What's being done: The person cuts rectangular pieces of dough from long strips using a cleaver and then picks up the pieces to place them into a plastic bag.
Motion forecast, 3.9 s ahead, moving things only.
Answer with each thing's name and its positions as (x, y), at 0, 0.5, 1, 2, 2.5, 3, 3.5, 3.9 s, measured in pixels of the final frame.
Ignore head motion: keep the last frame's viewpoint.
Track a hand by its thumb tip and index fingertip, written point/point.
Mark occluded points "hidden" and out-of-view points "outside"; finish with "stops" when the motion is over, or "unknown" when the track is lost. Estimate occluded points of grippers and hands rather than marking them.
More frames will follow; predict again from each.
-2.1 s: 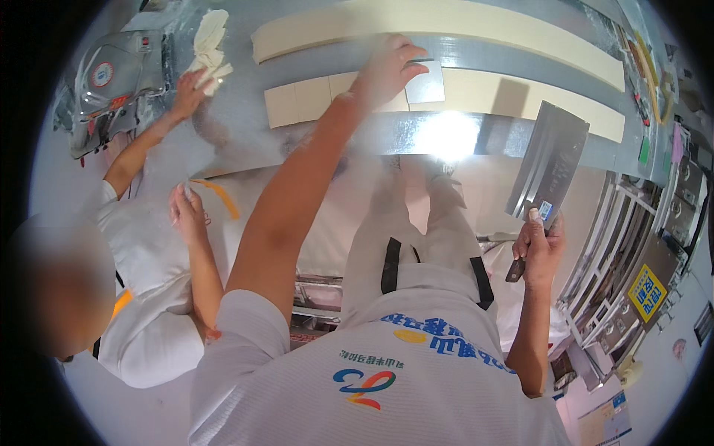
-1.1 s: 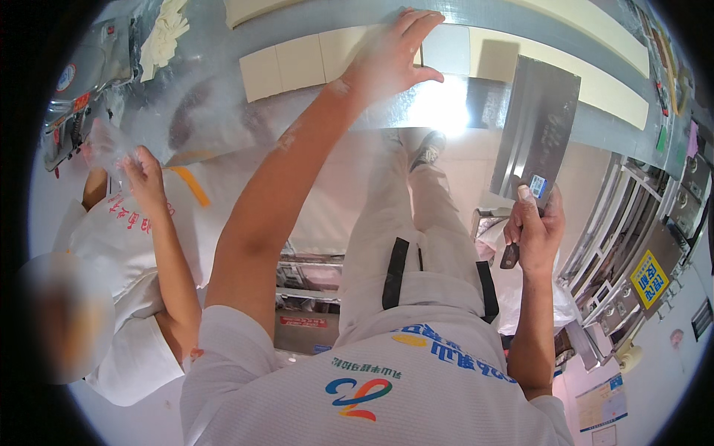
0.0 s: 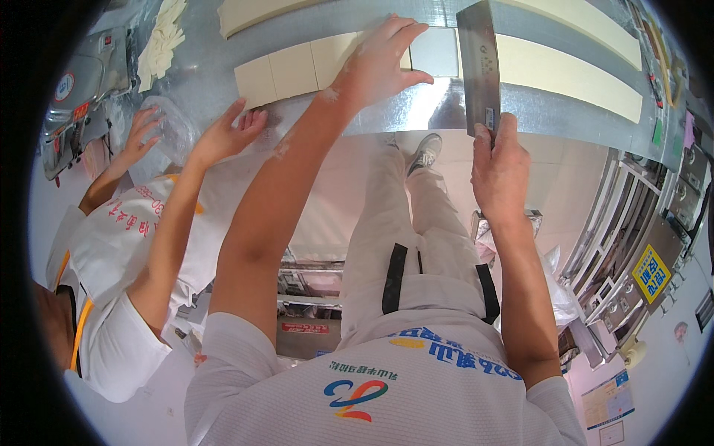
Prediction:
steel cleaver: (481, 74) (475, 67) (456, 60) (525, 110) (522, 100) (516, 78) (505, 69) (495, 67)
square metal template: (434, 52) (436, 53) (431, 51) (474, 49) stops
left hand: (428, 79)/(424, 27) (429, 80)/(429, 38) (423, 71)/(423, 35) (466, 76)/(468, 24) (465, 74)/(465, 25) (463, 73)/(465, 31) (464, 76)/(468, 37) (463, 70)/(465, 35)
right hand: (482, 131)/(493, 134) (474, 125)/(487, 128) (455, 120)/(469, 121) (508, 163)/(515, 175) (513, 155)/(521, 162) (513, 132)/(522, 138) (505, 127)/(515, 131) (495, 121)/(506, 125)

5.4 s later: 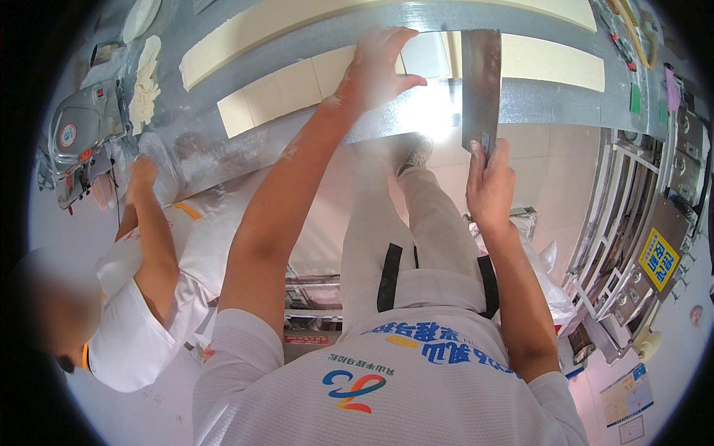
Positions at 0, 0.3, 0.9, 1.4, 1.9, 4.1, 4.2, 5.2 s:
steel cleaver: (481, 94) (476, 84) (466, 72) (456, 67) (455, 68) (504, 68) (503, 68) (531, 75)
square metal template: (426, 56) (425, 56) (425, 56) (422, 56) (427, 55) (467, 52) (467, 52) (468, 21)
left hand: (423, 80)/(417, 34) (423, 80)/(418, 35) (423, 80)/(417, 35) (421, 81)/(418, 38) (423, 72)/(421, 40) (464, 79)/(463, 33) (463, 79)/(463, 33) (471, 22)/(461, 16)
right hand: (476, 148)/(486, 152) (476, 142)/(486, 143) (469, 127)/(482, 130) (463, 124)/(475, 125) (462, 123)/(472, 126) (507, 118)/(518, 121) (507, 117)/(518, 120) (520, 129)/(527, 135)

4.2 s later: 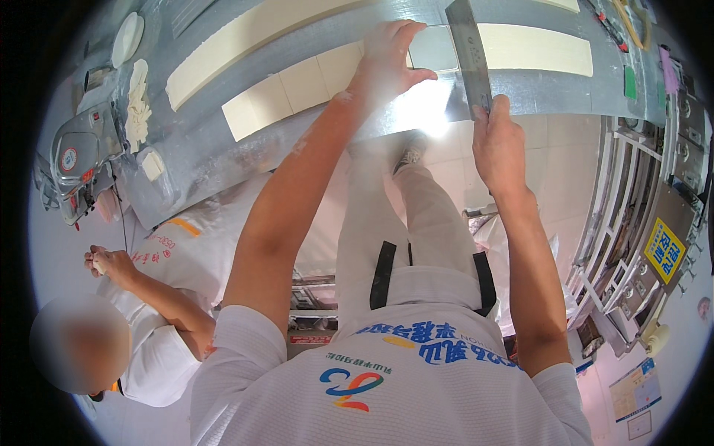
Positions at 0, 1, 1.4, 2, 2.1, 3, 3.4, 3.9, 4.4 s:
steel cleaver: (471, 60) (502, 65) (542, 85) (539, 76) (536, 75) (508, 54) (497, 52) (561, 77) (570, 93)
square metal template: (433, 48) (427, 15) (474, 49) (471, 46) (471, 46) (471, 47) (472, 48) (495, 21) (508, 44)
left hand: (433, 76)/(426, 28) (429, 17)/(420, 12) (473, 54)/(465, 20) (468, 70)/(461, 25) (468, 70)/(460, 25) (466, 69)/(465, 32) (466, 70)/(462, 35) (487, 8)/(480, 7) (506, 67)/(503, 23)
right hand: (479, 113)/(491, 115) (493, 124)/(502, 130) (525, 134)/(531, 144) (535, 128)/(542, 135) (534, 128)/(541, 133) (515, 109)/(525, 105) (506, 110)/(516, 105) (547, 128)/(552, 133) (557, 142)/(562, 147)

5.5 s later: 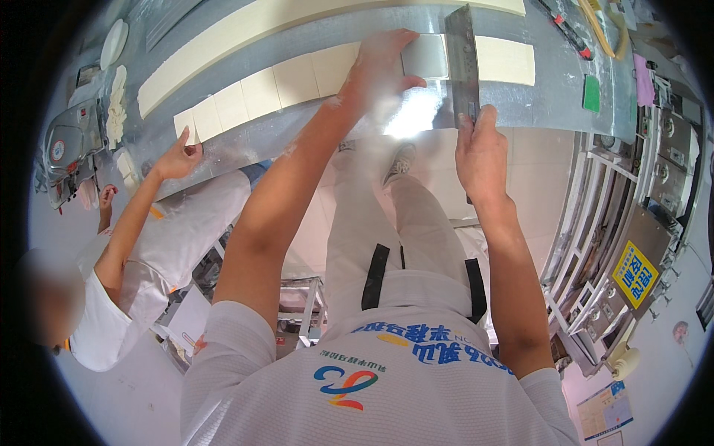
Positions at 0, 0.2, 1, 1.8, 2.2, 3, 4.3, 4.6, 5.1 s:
steel cleaver: (463, 69) (460, 68) (449, 65) (525, 105) (521, 104) (507, 83) (502, 76) (555, 104) (554, 102)
square metal template: (425, 56) (424, 56) (423, 57) (464, 56) (465, 56) (464, 56) (472, 48) (495, 44) (501, 59)
left hand: (421, 81)/(416, 36) (421, 81)/(415, 36) (420, 82)/(416, 38) (463, 58)/(453, 29) (460, 80)/(460, 35) (458, 80)/(460, 37) (457, 62)/(455, 41) (488, 29)/(481, 29) (491, 82)/(496, 38)
right hand: (464, 121)/(477, 123) (463, 122)/(476, 123) (454, 124)/(464, 120) (505, 154)/(512, 159) (504, 151)/(510, 159) (503, 129)/(513, 134) (500, 128)/(506, 133) (529, 151)/(533, 157) (539, 148)/(544, 157)

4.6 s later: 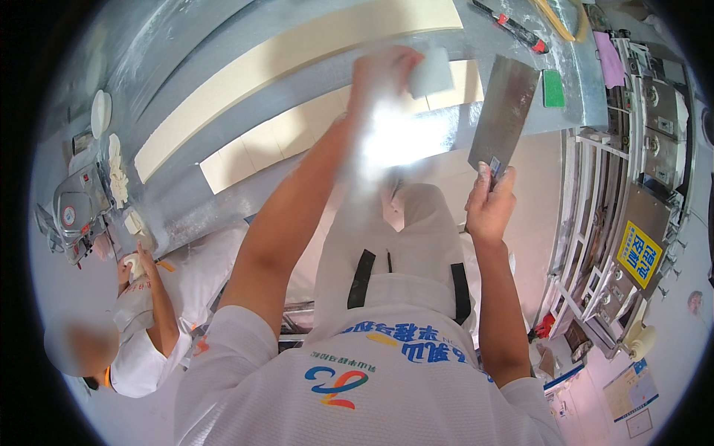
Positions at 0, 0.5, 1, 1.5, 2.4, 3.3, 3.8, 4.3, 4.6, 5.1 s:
steel cleaver: (503, 117) (506, 112) (499, 108) (485, 101) (462, 90) (553, 166) (556, 138) (502, 84) (447, 100) (534, 158)
square metal template: (430, 72) (442, 83) (442, 84) (440, 84) (438, 84) hidden hidden (437, 87) stops
narrow dough offcut: hidden hidden hidden hidden (472, 80) (444, 85) (404, 119) (118, 180) stops
left hand: (418, 60)/(414, 60) (438, 107)/(432, 64) (438, 107)/(430, 65) (437, 106)/(429, 64) (434, 106)/(430, 70) (454, 91)/(451, 63) (449, 141)/(438, 126) (127, 204)/(134, 198) (146, 185)/(149, 185) (390, 123)/(379, 86)
right hand: (481, 171)/(487, 176) (495, 163)/(503, 170) (493, 160)/(502, 165) (489, 149)/(499, 151) (471, 146)/(481, 139) (537, 207)/(541, 210) (543, 188)/(545, 185) (503, 150)/(503, 150) (442, 163)/(446, 168) (495, 198)/(495, 207)

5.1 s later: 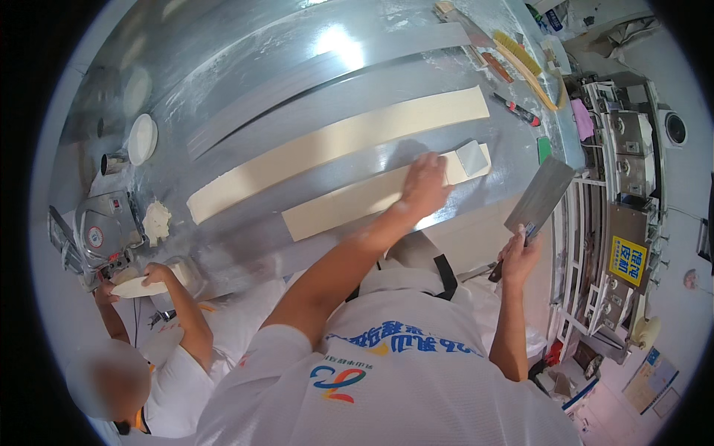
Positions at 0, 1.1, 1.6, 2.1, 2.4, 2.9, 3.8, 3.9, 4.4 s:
steel cleaver: (539, 198) (466, 157) (322, 191) (300, 186) (315, 202) (293, 231) (267, 253) (265, 255) (259, 259)
square metal template: (472, 157) (258, 217) (234, 254) (205, 230) (208, 201) (205, 202) stops
left hand: (447, 185)/(439, 159) (252, 215)/(249, 202) (226, 249)/(229, 244) (202, 228)/(199, 225) (209, 202)/(198, 199) (215, 215)/(197, 189) (202, 216)/(192, 188) stops
right hand: (519, 226)/(519, 232) (464, 199)/(467, 198) (337, 236)/(346, 238) (317, 229)/(327, 233) (327, 246)/(333, 250) (295, 275)/(301, 279) (267, 291)/(271, 293) (263, 293)/(267, 295) (255, 296)/(260, 299)

